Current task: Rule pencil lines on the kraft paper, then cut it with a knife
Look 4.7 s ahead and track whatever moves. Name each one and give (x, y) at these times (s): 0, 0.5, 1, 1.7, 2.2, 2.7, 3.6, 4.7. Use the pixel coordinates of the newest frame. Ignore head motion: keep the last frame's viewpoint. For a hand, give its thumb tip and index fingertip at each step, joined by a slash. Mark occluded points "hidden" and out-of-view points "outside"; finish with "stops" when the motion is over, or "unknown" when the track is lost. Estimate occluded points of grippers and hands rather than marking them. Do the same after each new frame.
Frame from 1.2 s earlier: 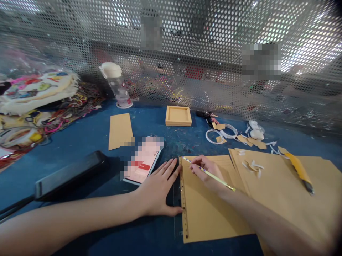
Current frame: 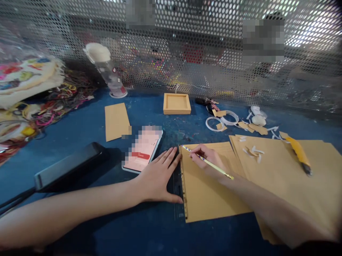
clear plastic ruler: (180, 181) (180, 181) (180, 181) (180, 181) (180, 181) (180, 180) (180, 181) (180, 200)
yellow-green pencil: (207, 162) (207, 162) (207, 162) (215, 186) outside (216, 217) (232, 196) (239, 221)
right hand: (192, 155)/(191, 156) (192, 155)/(191, 155) (192, 155)/(191, 156) (195, 171)/(194, 173) (219, 243)/(208, 250) (191, 192)/(176, 185) (206, 173)/(193, 174) (200, 205)/(211, 213)

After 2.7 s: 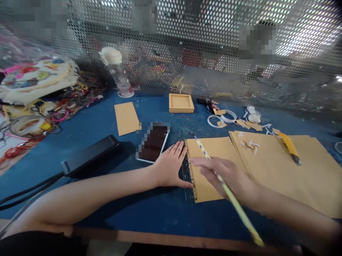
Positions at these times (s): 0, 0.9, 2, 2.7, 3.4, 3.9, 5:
clear plastic ruler: (188, 169) (188, 170) (189, 186) stops
yellow-green pencil: (224, 186) (236, 173) (240, 197) (240, 196) (241, 195) (238, 193) (240, 177)
left hand: (194, 188)/(187, 149) (194, 190)/(186, 148) (195, 209)/(187, 160) (195, 209)/(187, 160) (195, 209)/(187, 160) stops
right hand: (202, 171)/(190, 166) (213, 157)/(201, 160) (207, 187)/(217, 194) (207, 189)/(217, 193) (206, 189)/(217, 194) (207, 193)/(218, 198) (210, 171)/(215, 178)

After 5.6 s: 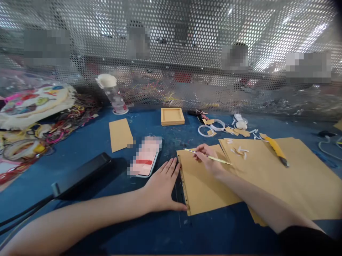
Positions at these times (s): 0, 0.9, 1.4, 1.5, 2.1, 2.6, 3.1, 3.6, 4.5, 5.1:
clear plastic ruler: (181, 190) (182, 180) (183, 180) (183, 181) (183, 181) (183, 180) (183, 181) (183, 180) (181, 184) (186, 209)
yellow-green pencil: (208, 156) (204, 159) (204, 160) (203, 161) (203, 161) (203, 161) (203, 162) (226, 211) (237, 215) (225, 204)
left hand: (190, 212)/(180, 165) (189, 200)/(182, 157) (189, 199)/(182, 157) (189, 199)/(182, 157) (190, 199)/(182, 157) (190, 198)/(182, 157) (190, 198)/(182, 157) (189, 199)/(181, 158) (189, 206)/(180, 161) (196, 237)/(182, 179)
right hand: (196, 153)/(196, 152) (192, 156)/(193, 156) (192, 156)/(193, 158) (192, 156)/(193, 158) (191, 157)/(192, 158) (191, 156)/(193, 158) (192, 158)/(192, 159) (209, 201)/(206, 201) (216, 201)/(210, 196) (206, 194)/(203, 195)

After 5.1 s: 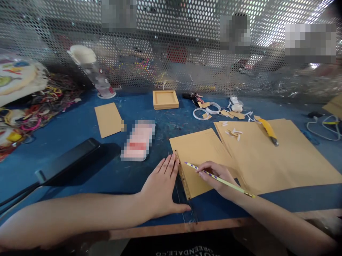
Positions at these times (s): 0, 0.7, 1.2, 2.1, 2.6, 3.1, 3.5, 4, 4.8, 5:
clear plastic ruler: (182, 186) (185, 190) (185, 190) (185, 190) (186, 190) (186, 190) (185, 184) (183, 169) stops
yellow-green pencil: (219, 179) (216, 179) (216, 181) (230, 194) (240, 197) (211, 144) (202, 142) (202, 143) (201, 146) (201, 146)
right hand: (201, 172)/(198, 173) (199, 173)/(196, 174) (198, 174)/(196, 175) (208, 187)/(204, 189) (220, 199)/(214, 204) (196, 142)/(194, 142) (189, 138)/(188, 137) (190, 140)/(188, 141) (189, 142)/(188, 143) (188, 142)/(188, 144)

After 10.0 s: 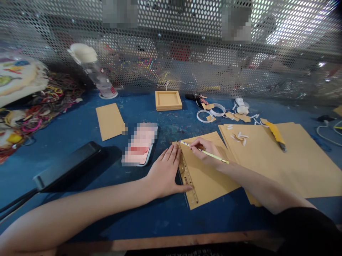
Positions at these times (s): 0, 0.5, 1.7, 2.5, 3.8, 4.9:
clear plastic ruler: (185, 173) (185, 172) (185, 173) (187, 189) (191, 199) (192, 199)
yellow-green pencil: (204, 151) (204, 153) (250, 231) (230, 177) (235, 189) (235, 189)
left hand: (193, 188)/(180, 150) (193, 188)/(181, 150) (192, 187)/(179, 150) (195, 208)/(182, 161) (197, 219)/(186, 171) (197, 219)/(185, 170)
right hand: (191, 148)/(191, 149) (193, 150)/(191, 150) (228, 215)/(221, 220) (213, 173)/(208, 172) (210, 188)/(219, 190) (211, 190)/(220, 194)

